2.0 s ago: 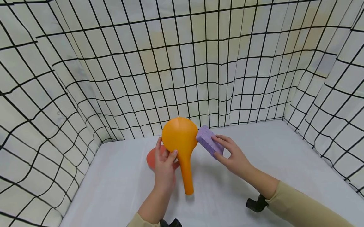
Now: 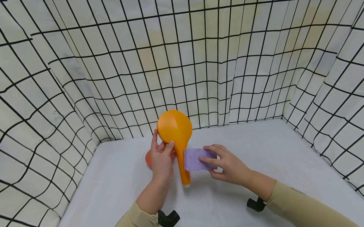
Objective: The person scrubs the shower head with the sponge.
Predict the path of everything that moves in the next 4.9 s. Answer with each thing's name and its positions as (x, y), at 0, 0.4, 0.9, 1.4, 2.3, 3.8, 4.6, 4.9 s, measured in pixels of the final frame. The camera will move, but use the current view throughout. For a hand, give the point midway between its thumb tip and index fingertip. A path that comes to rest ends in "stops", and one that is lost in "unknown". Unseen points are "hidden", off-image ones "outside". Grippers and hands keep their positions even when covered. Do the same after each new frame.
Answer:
purple sponge: (200, 160) (195, 151) (196, 168) (197, 176) (192, 162) (195, 183) (205, 149) (202, 153)
right hand: (197, 166) (191, 157) (193, 172) (196, 179) (190, 166) (194, 184) (202, 153) (198, 157)

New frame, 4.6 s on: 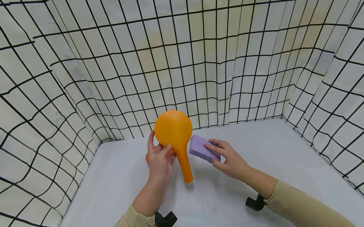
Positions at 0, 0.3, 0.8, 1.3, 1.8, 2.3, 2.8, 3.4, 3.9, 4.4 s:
orange shower head: (177, 139) (178, 140) (173, 137) (167, 136) (165, 142) (169, 141) (167, 138) (165, 137) (167, 136) (169, 138)
purple sponge: (204, 149) (201, 153) (200, 164) (203, 173) (205, 166) (205, 162) (206, 159) stops
left hand: (155, 137) (155, 136) (149, 136) (144, 135) (140, 140) (155, 137) (155, 135) (155, 135) (161, 138) (151, 135)
right hand: (201, 153) (198, 157) (196, 167) (199, 175) (200, 169) (202, 164) (202, 162) stops

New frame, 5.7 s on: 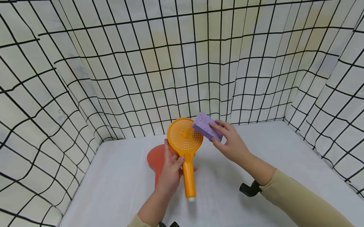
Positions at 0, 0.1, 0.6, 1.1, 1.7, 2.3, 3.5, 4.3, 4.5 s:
orange shower head: (187, 147) (189, 148) (193, 152) (189, 158) (185, 148) (190, 152) (184, 147) (185, 152) (186, 151)
purple sponge: (207, 127) (206, 127) (198, 129) (192, 145) (203, 147) (203, 127) (203, 151) (203, 141) (203, 141)
left hand: (168, 146) (170, 147) (177, 150) (173, 151) (169, 151) (173, 153) (168, 149) (166, 146) (166, 144)
right hand: (203, 132) (202, 132) (194, 136) (189, 152) (200, 152) (199, 134) (198, 157) (199, 149) (198, 149)

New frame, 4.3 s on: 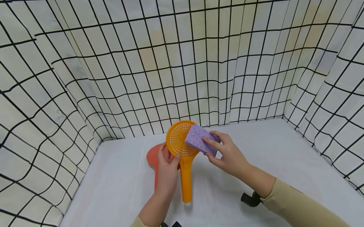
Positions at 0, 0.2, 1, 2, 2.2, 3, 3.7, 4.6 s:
orange shower head: (184, 151) (185, 150) (180, 142) (175, 140) (177, 141) (180, 141) (172, 142) (172, 143)
purple sponge: (201, 140) (201, 139) (197, 157) (203, 163) (199, 151) (192, 156) (199, 182) (204, 166)
left hand: (165, 145) (164, 144) (157, 138) (152, 135) (155, 136) (157, 137) (149, 137) (155, 139)
right hand: (198, 148) (197, 147) (193, 163) (199, 169) (194, 157) (188, 162) (197, 186) (201, 171)

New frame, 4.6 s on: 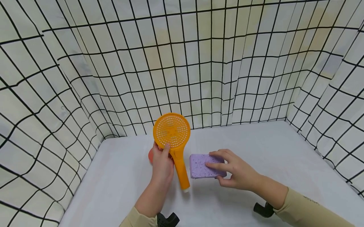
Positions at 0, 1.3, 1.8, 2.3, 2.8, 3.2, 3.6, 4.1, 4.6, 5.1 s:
orange shower head: (175, 143) (174, 142) (179, 140) (182, 139) (186, 142) (186, 143) (188, 141) (193, 143) (194, 152) (198, 159)
purple sponge: (207, 166) (218, 157) (220, 155) (220, 154) (225, 151) (229, 150) (229, 150) (231, 150) (235, 148) (240, 155)
left hand: (158, 138) (168, 143) (170, 144) (170, 145) (173, 147) (174, 148) (177, 148) (177, 148) (179, 154) (185, 160)
right hand: (203, 171) (214, 161) (216, 160) (218, 159) (222, 156) (225, 155) (226, 155) (227, 155) (232, 152) (236, 159)

